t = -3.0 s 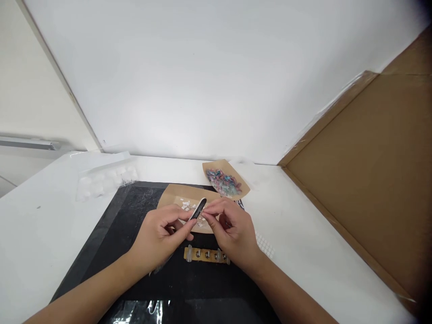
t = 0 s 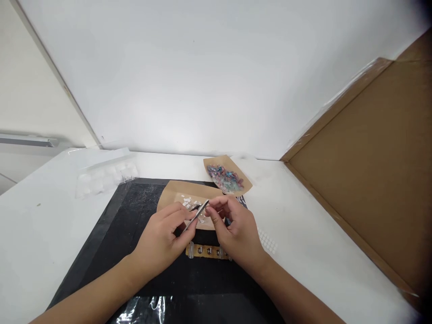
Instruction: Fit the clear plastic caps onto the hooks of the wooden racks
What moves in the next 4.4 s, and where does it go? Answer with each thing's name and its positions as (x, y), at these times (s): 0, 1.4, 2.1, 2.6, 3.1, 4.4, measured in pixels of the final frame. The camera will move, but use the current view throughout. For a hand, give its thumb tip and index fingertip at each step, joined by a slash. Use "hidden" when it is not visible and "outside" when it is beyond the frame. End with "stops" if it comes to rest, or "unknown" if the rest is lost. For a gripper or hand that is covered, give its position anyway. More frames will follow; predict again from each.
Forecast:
black and white nail file: (198, 212) (201, 212) (200, 211) (197, 212) (192, 201) hidden
small clear plastic cap: (207, 208) (209, 209) (207, 206) (206, 206) (210, 205) (218, 206)
left hand: (194, 220)/(200, 219) (197, 220)/(201, 224) (195, 220)/(197, 227) (194, 218)/(192, 231) (187, 209)/(191, 208) (194, 219)/(195, 215)
right hand: (209, 208)/(209, 205) (212, 206)/(213, 210) (209, 205)/(209, 211) (207, 207)/(207, 214) (213, 204)/(213, 209) (222, 204)/(223, 205)

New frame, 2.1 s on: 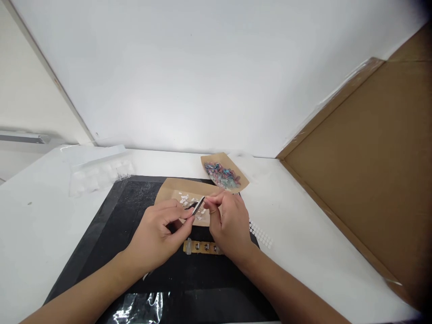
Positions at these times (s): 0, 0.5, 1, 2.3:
black and white nail file: (197, 208) (194, 209) (189, 198) hidden
small clear plastic cap: (205, 202) (203, 202) (207, 202) (215, 202)
left hand: (192, 216)/(195, 224) (191, 214)/(189, 227) (184, 206)/(188, 205) (191, 216)/(192, 212)
right hand: (206, 201)/(207, 208) (205, 204)/(204, 211) (210, 200)/(210, 205) (219, 201)/(220, 202)

